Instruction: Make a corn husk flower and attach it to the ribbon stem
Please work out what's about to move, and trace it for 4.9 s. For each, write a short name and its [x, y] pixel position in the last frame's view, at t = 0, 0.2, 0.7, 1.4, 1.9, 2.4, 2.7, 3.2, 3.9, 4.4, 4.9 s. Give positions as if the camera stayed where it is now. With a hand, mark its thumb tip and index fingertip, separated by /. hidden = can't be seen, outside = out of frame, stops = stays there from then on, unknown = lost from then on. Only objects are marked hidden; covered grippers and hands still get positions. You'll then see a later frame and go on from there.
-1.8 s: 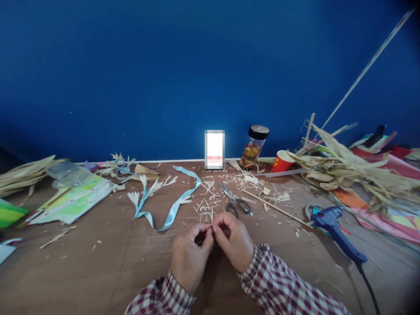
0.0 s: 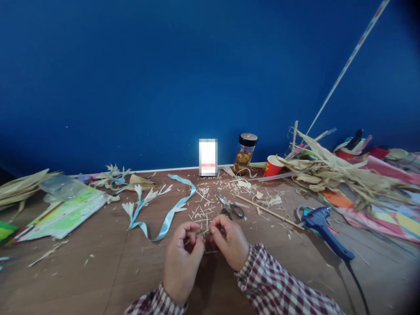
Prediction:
left hand: [201, 236]/[198, 227] [199, 243]/[204, 230] [203, 245]/[208, 226] [205, 237]/[209, 234] [206, 235]/[209, 230] [206, 235]/[209, 231] [206, 235]/[209, 232] [207, 235]/[210, 235] [207, 234]/[209, 233] [207, 236]/[209, 234] [207, 236]/[208, 240]

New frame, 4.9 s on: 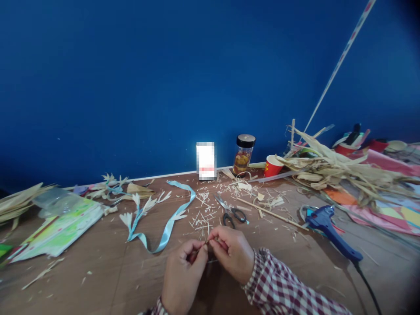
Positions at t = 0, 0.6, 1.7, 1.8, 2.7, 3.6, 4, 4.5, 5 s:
thin corn husk strip: [207, 242] [207, 241] [208, 238] [208, 239] [199, 274] [202, 269] [201, 268] [203, 262] [207, 255]
left hand: [208, 246]/[210, 250] [206, 246]/[208, 243] [206, 244]/[208, 240] [207, 244]/[208, 242] [192, 278]/[195, 271] [189, 285]/[190, 275] [192, 281]/[194, 273] [192, 275]/[194, 265] [192, 266]/[192, 261]
right hand: [214, 241]/[209, 243] [213, 238]/[210, 241] [214, 238]/[210, 239] [214, 240]/[210, 241] [211, 271]/[209, 275] [216, 246]/[224, 291] [208, 244]/[212, 271] [214, 259]/[210, 260] [222, 251]/[218, 247]

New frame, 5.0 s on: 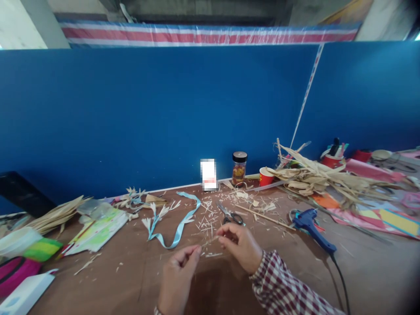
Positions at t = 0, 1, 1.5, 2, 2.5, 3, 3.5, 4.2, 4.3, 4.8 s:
thin corn husk strip: [210, 242] [209, 240] [213, 229] [212, 218] [216, 232] [218, 225] [223, 216] [219, 234] stops
left hand: [200, 246]/[200, 247] [207, 245]/[205, 240] [208, 233]/[209, 235] [203, 228]/[202, 227] [213, 238]/[215, 235] [209, 234]/[210, 233] [194, 226]/[190, 222] [213, 240]/[213, 227] [211, 239]/[214, 229] [209, 241]/[213, 235]
right hand: [220, 238]/[218, 236] [215, 228]/[216, 239] [220, 222]/[220, 230] [230, 213]/[230, 225] [219, 222]/[220, 237] [229, 211]/[226, 219] [238, 205]/[234, 211] [219, 226]/[218, 235] [218, 227]/[216, 235] [218, 228]/[220, 238]

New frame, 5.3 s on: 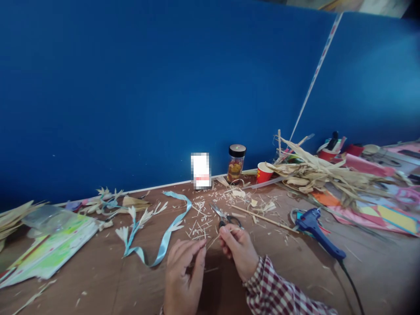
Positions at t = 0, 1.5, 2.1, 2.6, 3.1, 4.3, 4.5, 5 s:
thin corn husk strip: [213, 242] [210, 246] [201, 263] [211, 271] [210, 252] [210, 249] [210, 247] [214, 237]
left hand: [204, 255]/[207, 243] [208, 252]/[212, 244] [198, 245]/[200, 238] [207, 251]/[197, 224] [211, 254]/[211, 244] [209, 256]/[211, 242] [206, 255]/[212, 249] [201, 254]/[207, 249]
right hand: [221, 227]/[221, 239] [209, 246]/[212, 253] [211, 246]/[209, 243] [213, 249]/[206, 250] [216, 240]/[213, 244] [215, 246]/[211, 252] [217, 241]/[214, 246] [227, 224]/[226, 227]

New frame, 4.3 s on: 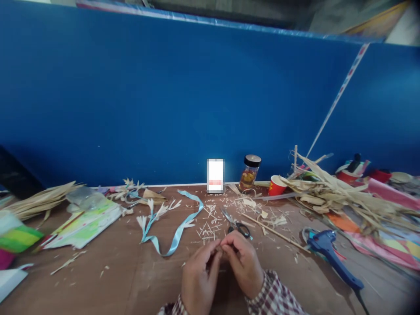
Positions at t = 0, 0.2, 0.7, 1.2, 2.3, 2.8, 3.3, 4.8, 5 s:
thin corn husk strip: [221, 249] [221, 247] [225, 238] [231, 257] [214, 236] [226, 241] [224, 250] [215, 240] [214, 241]
left hand: [219, 255]/[222, 242] [216, 253]/[222, 249] [212, 251]/[217, 248] [217, 253]/[221, 238] [218, 247]/[217, 249] [225, 259]/[221, 267] [214, 245]/[223, 251] [215, 245]/[215, 250] [215, 244]/[214, 251]
right hand: [226, 245]/[222, 251] [228, 241]/[225, 246] [239, 228]/[237, 231] [232, 239]/[232, 246] [223, 242]/[217, 242] [224, 247]/[221, 253] [224, 245]/[224, 252] [234, 231]/[231, 241] [232, 235]/[229, 242]

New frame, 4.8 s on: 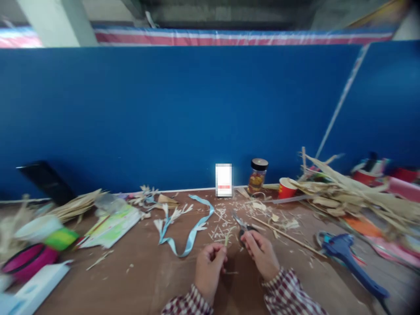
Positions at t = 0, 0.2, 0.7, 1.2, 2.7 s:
right hand: [245, 233]/[242, 243] [243, 237]/[240, 244] [234, 250]/[235, 261] [233, 252]/[235, 264] unknown

